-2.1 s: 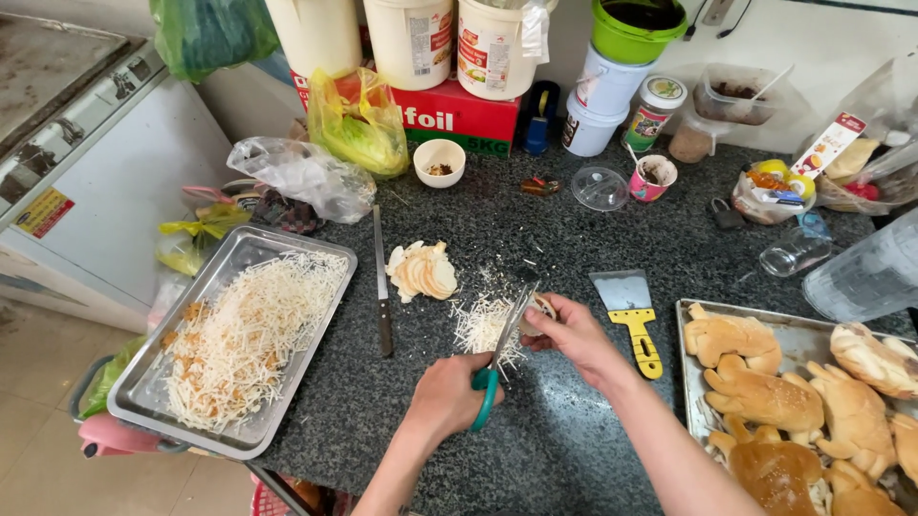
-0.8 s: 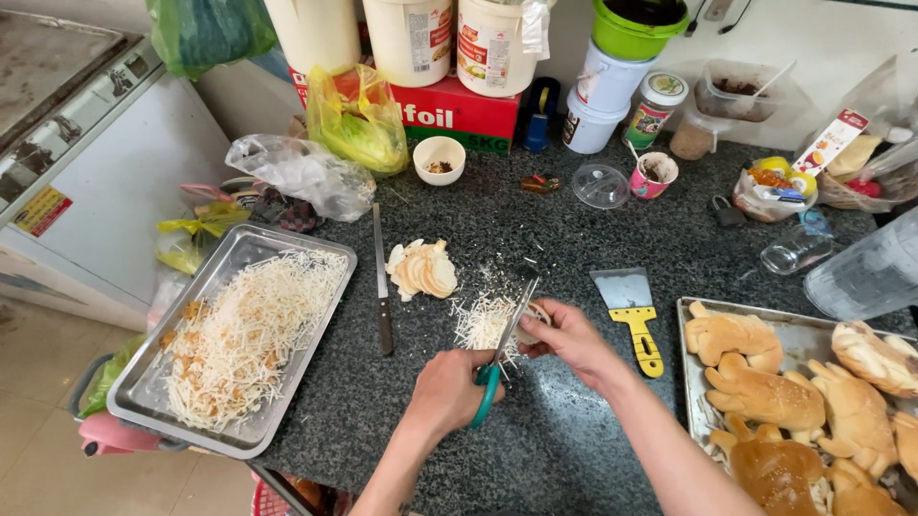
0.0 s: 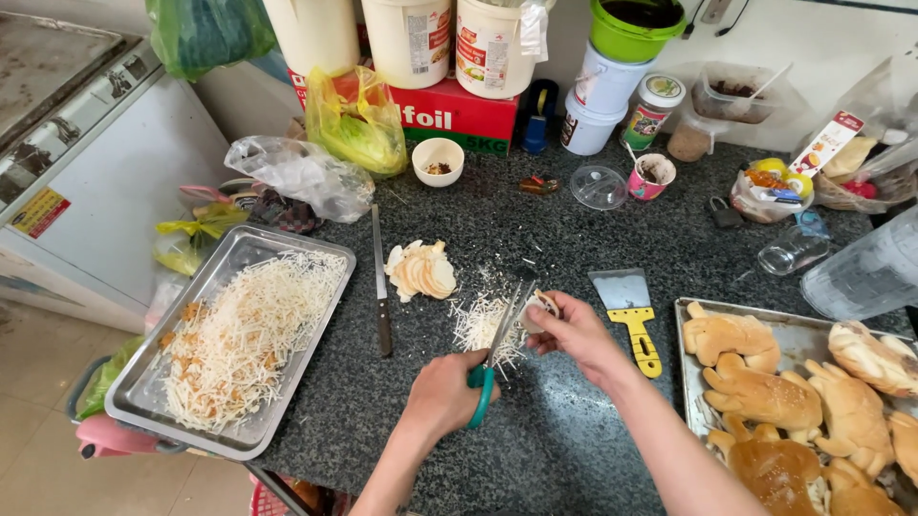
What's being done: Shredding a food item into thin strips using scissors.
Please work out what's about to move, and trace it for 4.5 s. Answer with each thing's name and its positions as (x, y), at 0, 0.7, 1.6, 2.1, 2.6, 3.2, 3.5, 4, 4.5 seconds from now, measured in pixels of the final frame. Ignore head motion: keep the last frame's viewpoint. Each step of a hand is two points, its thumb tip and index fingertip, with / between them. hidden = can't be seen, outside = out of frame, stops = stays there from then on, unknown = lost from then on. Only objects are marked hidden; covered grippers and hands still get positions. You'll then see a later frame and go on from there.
right hand: (530, 314)/(525, 315) (528, 315)/(522, 315) (518, 330)/(518, 331) (527, 322)/(523, 326) (531, 316)/(525, 314) (528, 317)/(523, 316) (525, 321)/(520, 324) (518, 325)/(517, 328) (528, 311)/(525, 313)

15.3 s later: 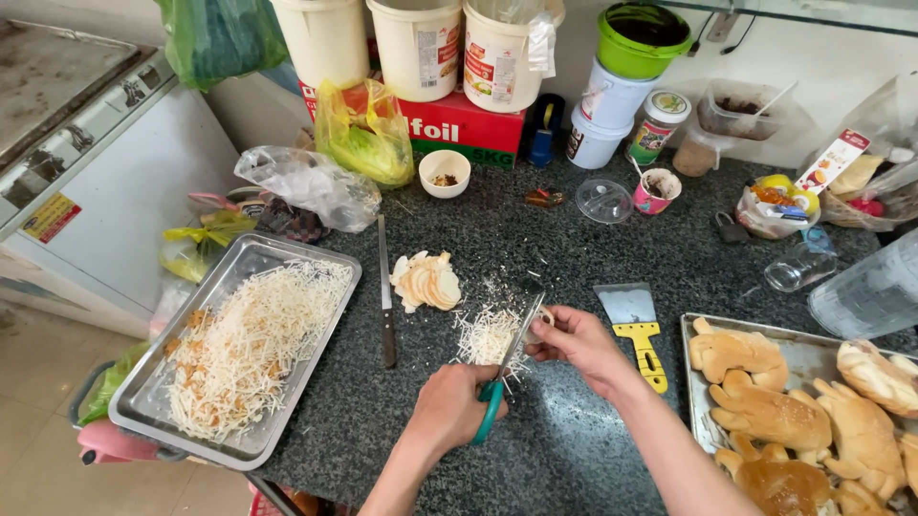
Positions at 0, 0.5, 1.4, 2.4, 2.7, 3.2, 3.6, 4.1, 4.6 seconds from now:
small stack of thin bread slices: (541, 321) (529, 333) (524, 343) (537, 326) (536, 326) (531, 336) (529, 338) (535, 323) (535, 324)

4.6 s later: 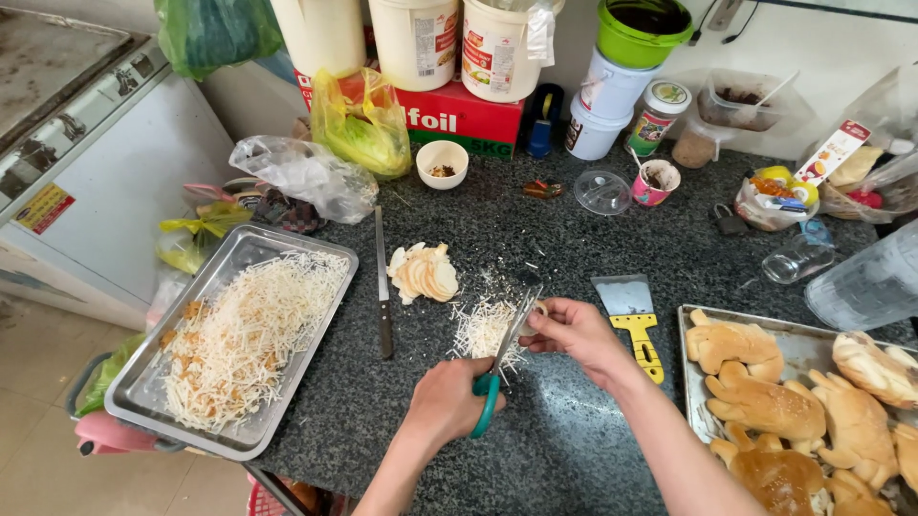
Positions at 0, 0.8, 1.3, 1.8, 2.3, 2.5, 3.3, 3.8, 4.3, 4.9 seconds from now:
teal-handled scissors: (496, 365) (501, 359) (472, 352) (619, 388) (621, 403) (590, 376) (528, 354) stops
small stack of thin bread slices: (534, 315) (525, 331) (511, 312) (693, 342) (711, 369) (679, 347) (570, 302) (560, 299) (558, 300) (549, 311)
left hand: (496, 404)/(491, 390) (499, 398)/(493, 393) (475, 388)/(473, 375) (572, 416)/(585, 405) (617, 432)/(611, 416) (590, 417)/(580, 393) (528, 390)/(525, 366) (524, 389)/(516, 383) (518, 391)/(520, 374) (521, 390)/(523, 365)
right hand: (532, 320)/(525, 320) (523, 331)/(518, 334) (514, 322)/(507, 319) (690, 346)/(685, 345) (710, 371)/(710, 370) (687, 349)/(679, 349) (563, 310)/(556, 307) (556, 305)/(547, 304) (554, 307)/(547, 307) (545, 316)/(539, 315)

